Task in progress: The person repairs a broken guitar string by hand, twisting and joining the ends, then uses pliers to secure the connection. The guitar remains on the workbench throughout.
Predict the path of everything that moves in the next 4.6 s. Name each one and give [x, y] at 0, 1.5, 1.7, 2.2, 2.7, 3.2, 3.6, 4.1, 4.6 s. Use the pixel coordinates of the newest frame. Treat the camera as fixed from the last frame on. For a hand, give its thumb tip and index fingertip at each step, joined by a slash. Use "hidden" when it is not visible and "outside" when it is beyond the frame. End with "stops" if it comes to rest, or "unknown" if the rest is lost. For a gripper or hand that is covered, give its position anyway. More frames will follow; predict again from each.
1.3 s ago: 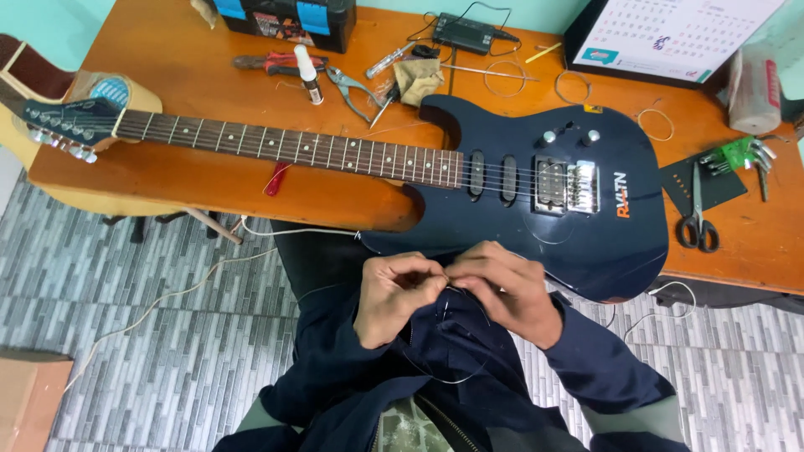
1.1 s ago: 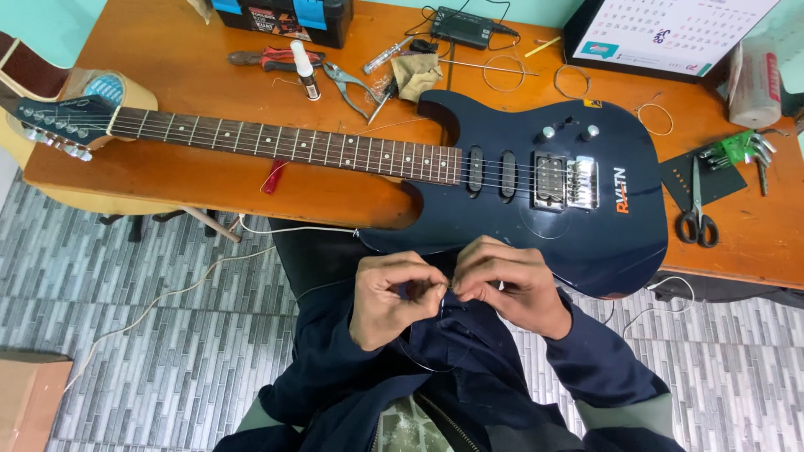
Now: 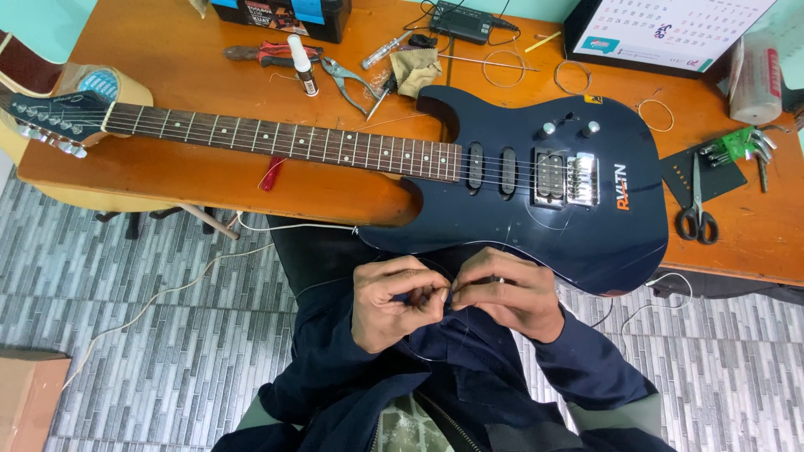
left hand: [446, 286]/[445, 289] [442, 281]/[440, 284] [443, 300]/[443, 300] [446, 297]/[443, 294] [440, 287]/[441, 287] [443, 289]/[443, 287] [441, 278]/[444, 285] [436, 280]/[438, 278] [438, 276]/[437, 274]
right hand: [466, 299]/[454, 304] [468, 269]/[452, 271] [469, 291]/[456, 295] [452, 294]/[448, 302] [469, 304]/[445, 296] [452, 288]/[445, 290] [447, 284]/[455, 286] [467, 292]/[453, 288] [454, 268]/[449, 271]

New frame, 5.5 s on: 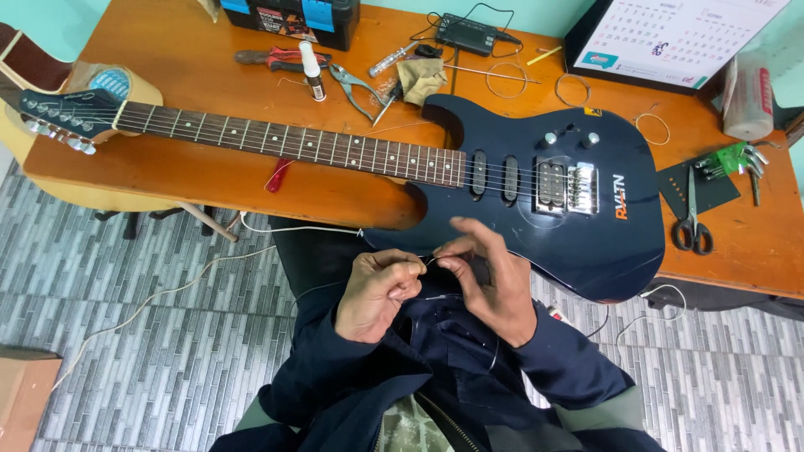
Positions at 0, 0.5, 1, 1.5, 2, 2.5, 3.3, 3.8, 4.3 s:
right hand: [444, 255]/[453, 221] [436, 268]/[421, 247] [429, 264]/[427, 246] [449, 257]/[434, 253] [441, 264]/[430, 257] [438, 264]/[431, 258] [432, 269]/[419, 264] [447, 277]/[426, 274] [431, 270]/[435, 275]

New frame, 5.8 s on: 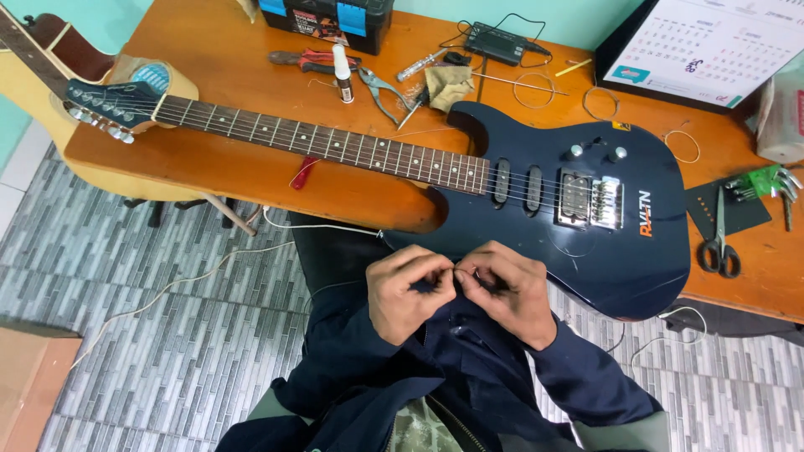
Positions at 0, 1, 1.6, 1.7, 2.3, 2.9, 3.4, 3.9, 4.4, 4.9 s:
thin looped guitar string: [455, 299] [491, 311] [509, 305] [509, 304] [519, 296] [506, 295] [497, 291] stops
silver metal pliers: [378, 89] hidden hidden hidden outside [383, 235] [429, 278] [436, 283] [438, 285] [441, 288]
left hand: [446, 264]/[452, 267] [402, 62]/[385, 65] [367, 91]/[352, 70] [378, 89]/[366, 80] outside [402, 248]/[402, 233] [430, 286]/[445, 272] [430, 288]/[439, 276] [425, 288]/[440, 278] [437, 291]/[434, 293]
right hand: [458, 267]/[459, 274] [497, 312]/[500, 319] [513, 301]/[515, 308] [513, 302]/[518, 304] [523, 288]/[527, 292] [506, 281]/[507, 280] [497, 280]/[497, 281] [489, 284]/[490, 285] [490, 284]/[488, 285] [502, 282]/[498, 289]

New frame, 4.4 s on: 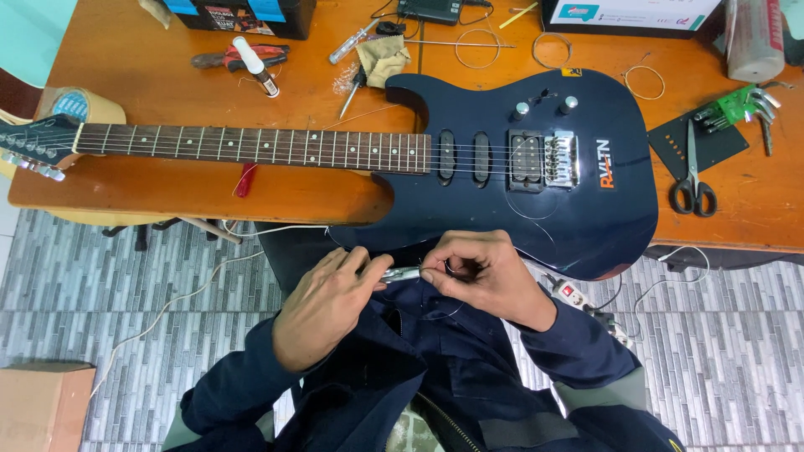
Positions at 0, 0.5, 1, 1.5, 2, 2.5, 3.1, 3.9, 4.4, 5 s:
thin looped guitar string: [426, 279] [428, 281] [429, 280] [426, 280] [427, 280] [426, 290] [421, 293] [433, 286] [432, 294] [441, 288]
silver metal pliers: [389, 276] [391, 280] [393, 278] [390, 278] [392, 279] [385, 288] [387, 286] [402, 266] [392, 283] [405, 271]
left hand: [369, 283]/[386, 270] [380, 285]/[380, 287] [370, 281]/[377, 288] [368, 283]/[383, 279] [367, 284]/[375, 292] [375, 289]/[366, 304] [374, 288]/[366, 302] [367, 274]/[374, 264] [391, 288]/[368, 306] [375, 271]/[381, 269]
right hand: [425, 273]/[422, 275] [433, 270]/[429, 278] [428, 273]/[430, 277] [424, 271]/[425, 276] [426, 274]/[426, 277] [451, 294]/[418, 289] [438, 287]/[421, 283] [433, 269]/[428, 276] [445, 277]/[429, 285] [435, 273]/[436, 282]

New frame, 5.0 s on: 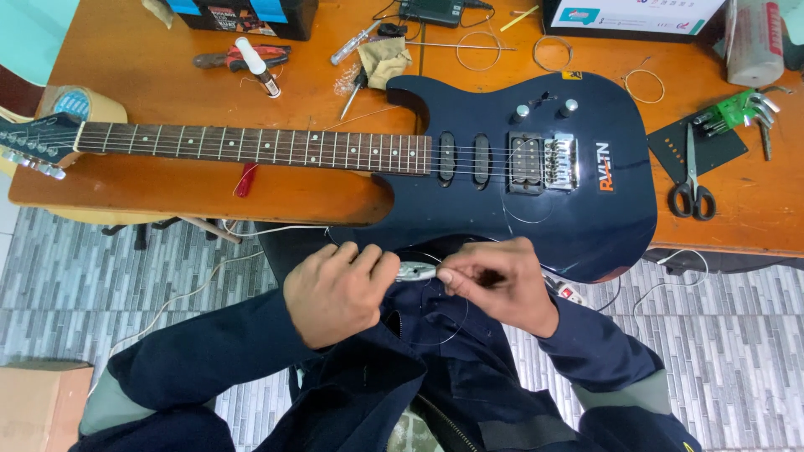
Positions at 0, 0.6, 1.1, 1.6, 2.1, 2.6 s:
thin looped guitar string: [442, 288] [437, 289] [434, 304] [441, 289] [434, 281] [443, 276]
silver metal pliers: [406, 271] [398, 279] [398, 293] [410, 279] [395, 271] [400, 280]
left hand: [376, 271]/[382, 269] [387, 281]/[370, 298] [401, 299]/[382, 322] [389, 273]/[384, 268] [394, 277]/[375, 296] [403, 292]/[389, 309]
right hand: [437, 273]/[437, 282] [454, 284]/[437, 288] [444, 289]/[443, 299] [440, 288]/[442, 295] [439, 274]/[433, 278] [454, 261]/[449, 272]

